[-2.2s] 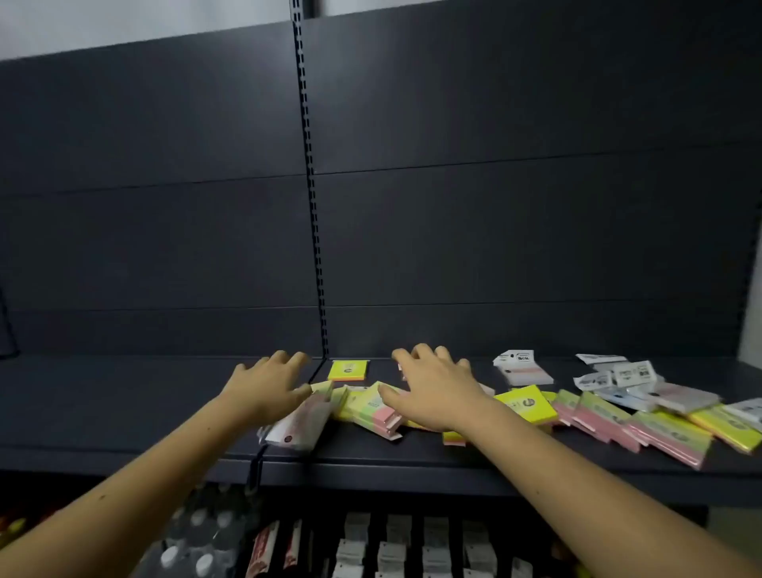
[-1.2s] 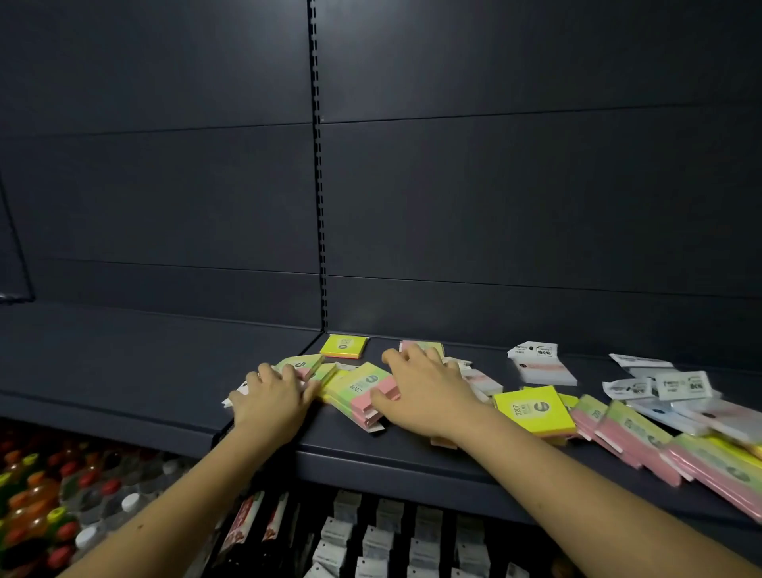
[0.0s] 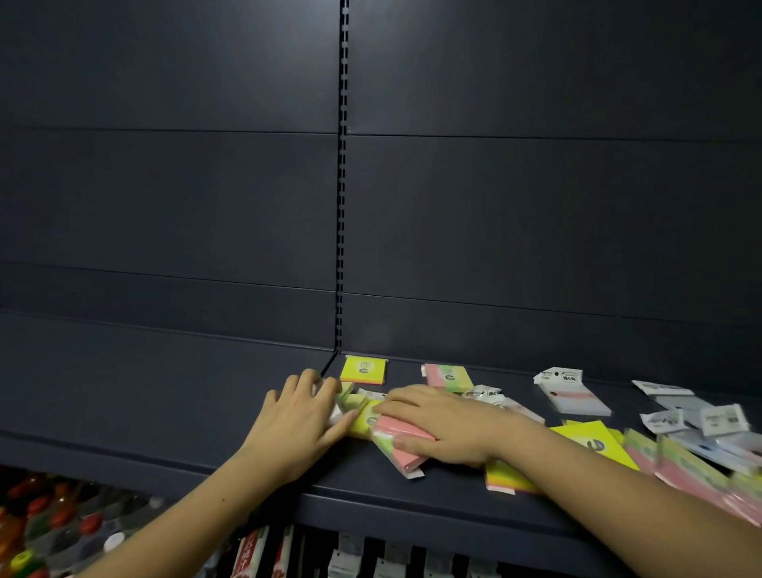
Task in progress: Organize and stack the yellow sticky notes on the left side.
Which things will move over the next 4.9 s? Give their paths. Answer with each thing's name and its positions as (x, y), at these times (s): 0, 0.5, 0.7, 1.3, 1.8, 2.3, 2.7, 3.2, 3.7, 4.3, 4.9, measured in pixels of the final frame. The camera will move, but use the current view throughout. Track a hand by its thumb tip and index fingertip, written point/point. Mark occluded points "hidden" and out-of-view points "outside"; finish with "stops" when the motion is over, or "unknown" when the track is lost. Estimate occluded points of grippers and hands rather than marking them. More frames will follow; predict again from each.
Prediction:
white note pack with pink stripe: (321, 414) (331, 388) (339, 373) (360, 354) (375, 361) (366, 355) (391, 348) (484, 353) (533, 354) (590, 387) (576, 385)
pink and green sticky note pad: (402, 434) (398, 432) (399, 423) (439, 351) (434, 375) (434, 371) (440, 371) (454, 368) stops
left hand: (357, 411)/(338, 392) (362, 389)/(351, 377) (370, 375)/(359, 360) (385, 350)/(375, 339) (401, 358)/(387, 344) (391, 362)/(381, 334) (416, 355)/(407, 330) (524, 364)/(492, 338) (576, 361)/(543, 342) (633, 394)/(596, 371) (627, 414)/(588, 389)
right hand: (395, 439)/(375, 405) (376, 433)/(391, 415) (371, 422)/(392, 411) (414, 342)/(439, 335) (411, 379)/(433, 359) (402, 378)/(431, 361) (419, 356)/(441, 343) (534, 363)/(541, 346) (617, 362)/(619, 339) (730, 386)/(714, 361) (721, 387)/(702, 360)

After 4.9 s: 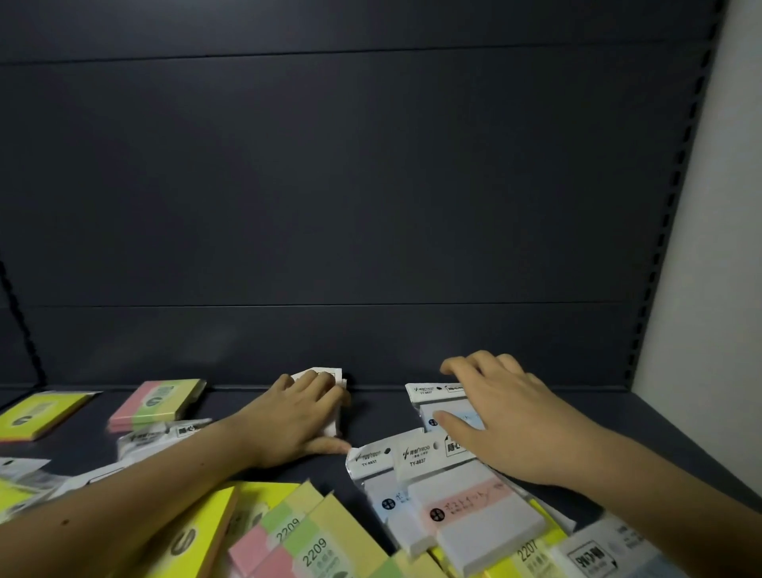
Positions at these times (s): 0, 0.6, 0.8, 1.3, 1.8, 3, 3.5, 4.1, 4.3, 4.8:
white note pack with pink stripe: (321, 403) (321, 390) (325, 386) (299, 401) stops
white note pack with pink stripe: (73, 522) (73, 522) (73, 522) (73, 522) (73, 522) (73, 522) (98, 450) (177, 437) (221, 428) (273, 415)
left hand: (353, 443)/(338, 406) (354, 437)/(348, 397) (346, 421)/(351, 391) (257, 403)/(277, 365) (36, 430)/(77, 398) outside outside outside outside (33, 447)/(70, 351)
right hand: (430, 404)/(434, 361) (430, 409)/(434, 368) (432, 403)/(437, 360) (370, 420)/(382, 368) (114, 500)/(165, 437) (28, 481)/(46, 412) (45, 457)/(64, 408) (119, 444)/(152, 390) (171, 431)/(196, 379) (224, 419)/(243, 367)

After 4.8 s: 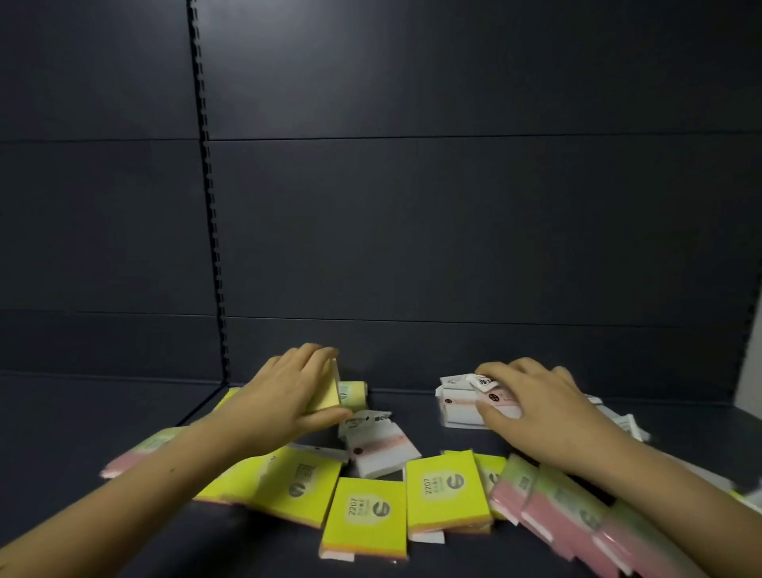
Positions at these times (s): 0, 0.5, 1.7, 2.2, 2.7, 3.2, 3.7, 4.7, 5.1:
pink and green sticky note pad: (319, 386) (374, 366) (353, 393) (353, 394) (343, 389) stops
white note pack with pink stripe: (500, 398) (552, 386) (490, 389) (479, 391) (462, 390) (459, 392) (460, 400) (464, 396) (464, 396)
left hand: (356, 408)/(346, 345) (407, 386)/(387, 337) (374, 412)/(372, 379) (375, 415)/(374, 382) (379, 383)/(376, 367) (371, 378)/(367, 366) (338, 397)/(332, 381) (329, 426)/(336, 408) (335, 458)/(345, 442)
right hand: (476, 397)/(470, 362) (533, 382)/(518, 350) (472, 390)/(470, 366) (461, 394)/(465, 372) (446, 391)/(457, 376) (436, 392)/(453, 376) (435, 373)/(458, 364) (399, 435)/(427, 426) (401, 432)/(421, 421)

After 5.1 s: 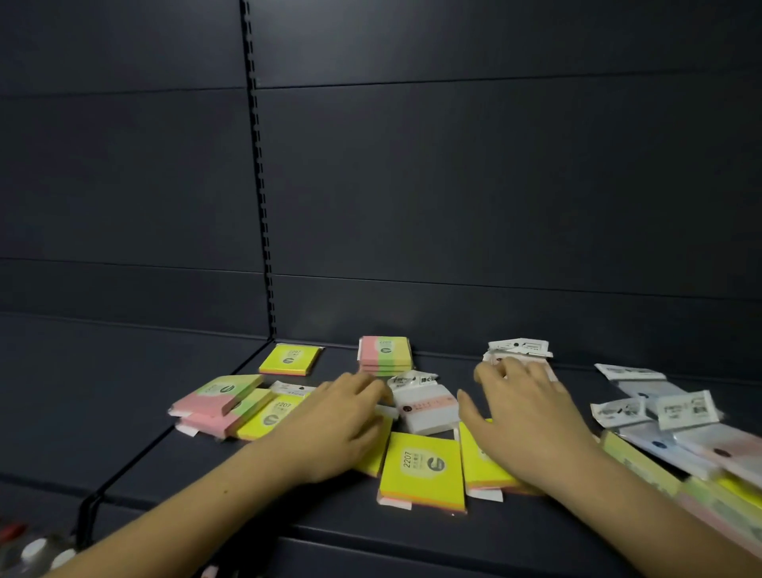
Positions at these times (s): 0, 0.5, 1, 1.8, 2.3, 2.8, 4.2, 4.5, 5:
yellow sticky note pad: (369, 443) (364, 437) (340, 390) (294, 398) (283, 390) (274, 360) (314, 355) (314, 362) (306, 356)
yellow sticky note pad: (423, 471) (423, 471) (426, 471) (387, 484) (394, 497) (400, 423) (394, 347) (384, 350) (344, 324)
left hand: (389, 411)/(397, 397) (404, 441)/(387, 419) (357, 387)/(359, 372) (303, 396)/(315, 381) (281, 388)/(305, 370) (281, 362)/(292, 329) (317, 354)/(316, 332) (314, 365)/(322, 337) (301, 335)/(312, 308)
right hand: (458, 390)/(476, 382) (439, 384)/(459, 378) (409, 496)/(377, 437) (336, 510)/(338, 442) (350, 517)/(357, 476) (370, 424)/(365, 397) (368, 331)/(379, 338) (361, 334)/(369, 335) (323, 309)/(342, 316)

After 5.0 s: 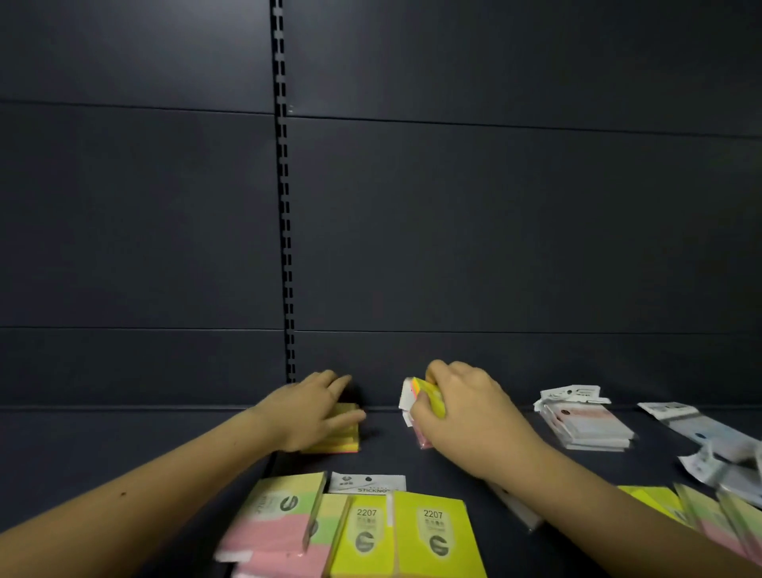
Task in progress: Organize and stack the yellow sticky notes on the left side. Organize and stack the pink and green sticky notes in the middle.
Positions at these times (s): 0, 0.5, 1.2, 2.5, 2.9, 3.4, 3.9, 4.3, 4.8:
yellow sticky note pad: (429, 399) (329, 392) (314, 415) (330, 417) stops
pink and green sticky note pad: (274, 515) (274, 515) (274, 515) (326, 508) (493, 490) (750, 508) outside outside outside
left hand: (367, 413)/(349, 370) (269, 400)/(264, 388) (258, 420)/(256, 413) (351, 454)/(338, 431) (509, 461)/(469, 454) (722, 489)/(641, 470) (756, 487)/(669, 457) outside/(719, 428) outside/(756, 422)
right hand: (413, 387)/(432, 391) (319, 386)/(340, 378) (293, 411)/(326, 394) (574, 397)/(593, 414) (692, 420)/(709, 436) outside outside outside outside

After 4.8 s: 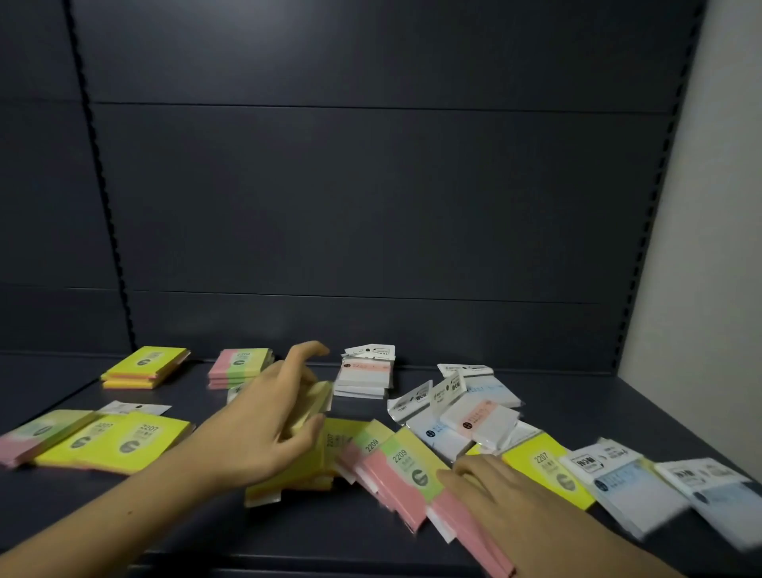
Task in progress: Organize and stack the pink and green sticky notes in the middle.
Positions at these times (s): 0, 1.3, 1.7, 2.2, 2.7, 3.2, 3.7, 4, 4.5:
pink and green sticky note pad: (306, 408) (145, 352) (192, 331) (238, 351) (261, 365) (254, 362) (235, 355) (235, 355) hidden
pink and green sticky note pad: (474, 524) (316, 368) (335, 366) (331, 387) (340, 394) (333, 387) (271, 341) (241, 334) (245, 353)
left hand: (328, 420)/(336, 350) (155, 368)/(189, 315) (209, 339)/(217, 306) (249, 356)/(257, 336) (273, 378)/(276, 350) (261, 387)/(281, 345) (178, 347)/(191, 338) (133, 347)/(147, 341) (85, 347)/(113, 344)
right hand: (475, 535)/(443, 490) (264, 366)/(285, 344) (292, 367)/(309, 348) (286, 372)/(298, 353) (286, 379)/(310, 364) (281, 371)/(308, 358) (231, 336)/(255, 335) (203, 329)/(230, 327) (201, 343)/(242, 334)

